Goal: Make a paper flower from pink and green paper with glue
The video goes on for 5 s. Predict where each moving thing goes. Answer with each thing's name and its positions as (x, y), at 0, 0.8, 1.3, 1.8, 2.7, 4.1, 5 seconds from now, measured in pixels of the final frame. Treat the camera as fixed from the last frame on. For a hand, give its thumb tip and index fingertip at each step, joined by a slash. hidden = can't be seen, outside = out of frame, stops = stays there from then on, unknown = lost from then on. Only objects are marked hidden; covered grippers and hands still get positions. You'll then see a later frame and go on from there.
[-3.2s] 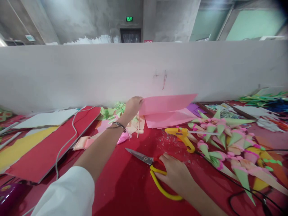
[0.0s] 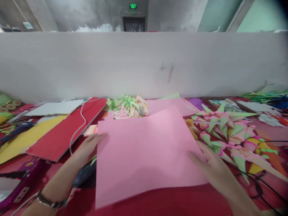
pink paper sheet: (146, 155) (150, 159) (155, 149) (155, 152) (155, 152) (138, 178) (146, 171)
left hand: (111, 134)/(111, 135) (139, 139)/(137, 151) (143, 136)/(142, 141) (144, 136)/(143, 142) (144, 135)/(143, 143) (151, 146)/(133, 151) (143, 144)/(140, 148)
right hand: (186, 152)/(182, 140) (157, 150)/(161, 127) (165, 143)/(162, 136) (166, 144)/(163, 138) (164, 144)/(162, 138) (165, 145)/(174, 155) (166, 149)/(164, 142)

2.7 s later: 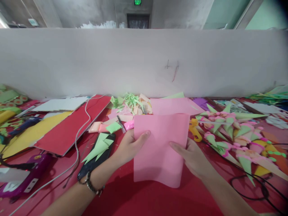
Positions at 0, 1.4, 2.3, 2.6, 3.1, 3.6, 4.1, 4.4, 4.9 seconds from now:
pink paper sheet: (160, 150) (144, 174) (150, 168) (149, 164) (152, 164) (152, 157) (150, 161) stops
left hand: (149, 132)/(148, 141) (156, 143)/(138, 147) (146, 142)/(143, 146) (143, 143)/(144, 143) (145, 141)/(146, 139) (147, 190)/(158, 176) outside/(144, 195) outside/(139, 201) outside/(132, 203)
right hand: (169, 142)/(166, 137) (171, 143)/(179, 153) (171, 147)/(168, 140) (159, 172)/(155, 151) (168, 205)/(155, 175) (168, 206)/(155, 177) outside/(146, 190) outside/(152, 190) (184, 185)/(175, 175)

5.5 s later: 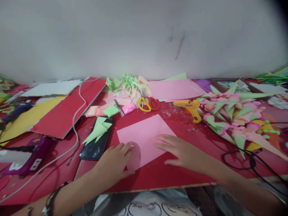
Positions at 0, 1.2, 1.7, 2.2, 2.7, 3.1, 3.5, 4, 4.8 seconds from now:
pink paper sheet: (146, 140) (138, 130) (151, 127) (154, 137) (151, 116) (144, 108) (153, 111) (152, 124) (158, 118)
left hand: (131, 170)/(136, 150) (108, 120)/(117, 116) (137, 114)/(141, 116) (135, 97)/(124, 108) (116, 112)/(126, 109) (139, 115)/(144, 114) (165, 142)/(157, 113) (164, 141)/(153, 113) (164, 148)/(144, 126)
right hand: (168, 156)/(157, 143) (206, 109)/(201, 116) (163, 121)/(167, 129) (167, 112)/(184, 120) (184, 101)/(188, 113) (157, 121)/(162, 114) (146, 146)/(147, 115) (152, 139)/(151, 132) (153, 144)/(152, 135)

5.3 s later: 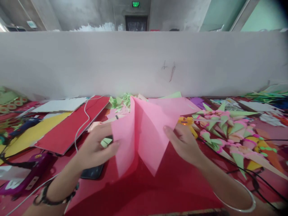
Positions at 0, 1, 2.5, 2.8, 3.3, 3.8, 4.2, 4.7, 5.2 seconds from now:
pink paper sheet: (148, 132) (151, 133) (153, 142) (154, 143) (160, 141) (165, 140) (172, 136) (176, 134) (178, 131)
pink paper sheet: hidden hidden hidden hidden (117, 143) (116, 139) (116, 136) (113, 136) (112, 137)
right hand: (165, 128)/(173, 139) (172, 124)/(177, 136) (176, 132)/(178, 142) (177, 132)/(186, 144) (182, 131)/(189, 143) (187, 131)/(190, 142) (195, 133)/(197, 142) (202, 134)/(200, 141) (205, 134)/(204, 142)

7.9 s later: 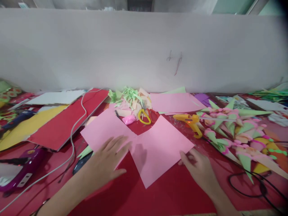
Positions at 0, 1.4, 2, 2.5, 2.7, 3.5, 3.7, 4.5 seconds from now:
pink paper sheet: (160, 149) (157, 162) (157, 164) (157, 164) (157, 164) (156, 162) (156, 162) (160, 162)
right hand: (180, 152)/(183, 161) (168, 188)/(166, 190) (163, 172)/(153, 155) (161, 174)/(150, 156) (161, 173)/(150, 155) (162, 170)/(151, 154) (163, 171)/(153, 155) (170, 160)/(162, 145)

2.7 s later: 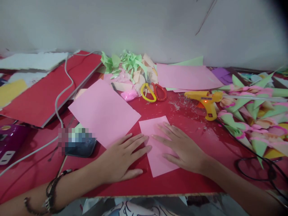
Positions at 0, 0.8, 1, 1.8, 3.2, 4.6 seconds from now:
left hand: (143, 172)/(152, 148) (142, 197)/(160, 171) (142, 197)/(160, 170) (140, 198)/(159, 171) (144, 200)/(165, 168) (152, 171)/(167, 138)
right hand: (162, 153)/(152, 136) (163, 151)/(153, 135) (165, 151)/(155, 135) (174, 142)/(166, 126) (178, 143)/(178, 145) (160, 131)/(154, 120)

